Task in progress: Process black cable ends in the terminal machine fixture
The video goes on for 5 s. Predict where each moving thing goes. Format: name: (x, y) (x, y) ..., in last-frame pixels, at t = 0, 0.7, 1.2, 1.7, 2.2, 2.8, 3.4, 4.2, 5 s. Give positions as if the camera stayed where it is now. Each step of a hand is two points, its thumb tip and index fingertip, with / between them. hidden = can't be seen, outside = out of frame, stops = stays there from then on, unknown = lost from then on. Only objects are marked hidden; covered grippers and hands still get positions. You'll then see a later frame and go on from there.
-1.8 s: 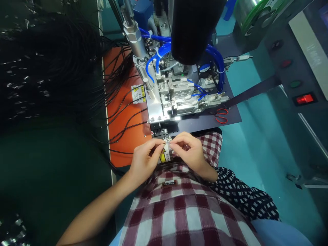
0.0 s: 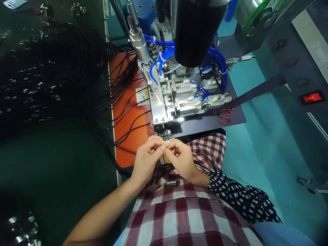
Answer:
left hand: (166, 146)/(166, 149) (168, 146)/(167, 147) (166, 144)/(165, 147) (165, 144)/(164, 148) (167, 145)/(165, 149) (167, 145)/(166, 148) (167, 145)/(165, 149) (167, 145)/(166, 149) (168, 147)/(168, 141)
right hand: (164, 148)/(167, 153) (168, 145)/(170, 146) stops

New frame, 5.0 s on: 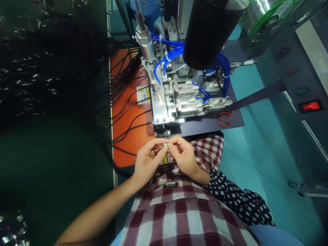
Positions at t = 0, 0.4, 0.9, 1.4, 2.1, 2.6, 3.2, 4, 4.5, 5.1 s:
black cable: (119, 150) (119, 150) (120, 146) (120, 144) stops
left hand: (168, 148)/(168, 142) (164, 145)/(164, 146) (158, 139)/(162, 137) (155, 137)/(164, 133) (156, 138)/(164, 133) (158, 138)/(164, 133) (157, 138)/(164, 133) (156, 137)/(160, 134) stops
right hand: (167, 144)/(169, 148) (168, 143)/(170, 148) (173, 132)/(175, 135) (171, 130)/(173, 134) (172, 131)/(172, 134) (173, 130)/(172, 132) (173, 130)/(173, 134) (169, 130)/(169, 130) (171, 130)/(171, 133) (169, 137)/(172, 137)

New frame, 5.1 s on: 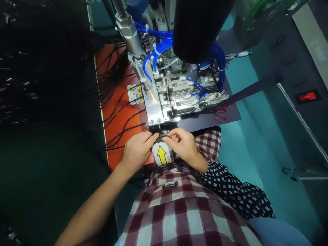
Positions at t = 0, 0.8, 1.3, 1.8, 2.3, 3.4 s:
right hand: (166, 138)/(169, 137) (171, 133)/(172, 136) (170, 131)/(171, 134) (168, 130)/(169, 135) stops

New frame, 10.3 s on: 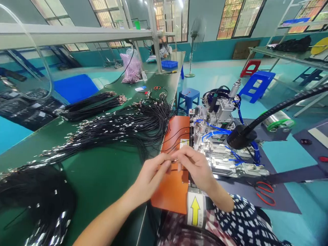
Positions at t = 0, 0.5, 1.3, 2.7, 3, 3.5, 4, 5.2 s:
black cable: (149, 212) (161, 218) (165, 219) (149, 209) (152, 206) (162, 203) (173, 200) (170, 190)
left hand: (169, 164)/(176, 162) (169, 173)/(173, 177) (172, 176)/(176, 185) (154, 106)/(153, 105) (155, 140)/(156, 142) unknown
right hand: (178, 154)/(173, 158) (176, 160)/(182, 170) (174, 167)/(182, 176) unknown

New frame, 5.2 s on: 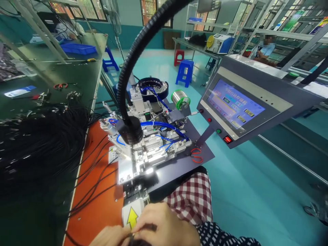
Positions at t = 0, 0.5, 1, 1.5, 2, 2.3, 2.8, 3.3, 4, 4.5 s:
black cable: (71, 238) (72, 240) (73, 243) (69, 235) (63, 239) (64, 239) (65, 240) (63, 237) stops
right hand: (133, 241)/(131, 237) (138, 241)/(140, 236) (139, 228)/(140, 231) (144, 206)/(139, 211) (135, 208)/(135, 213) (135, 209)/(136, 213) (136, 210)/(135, 214) (134, 207)/(128, 201) (130, 203)/(133, 208) (126, 210)/(130, 214)

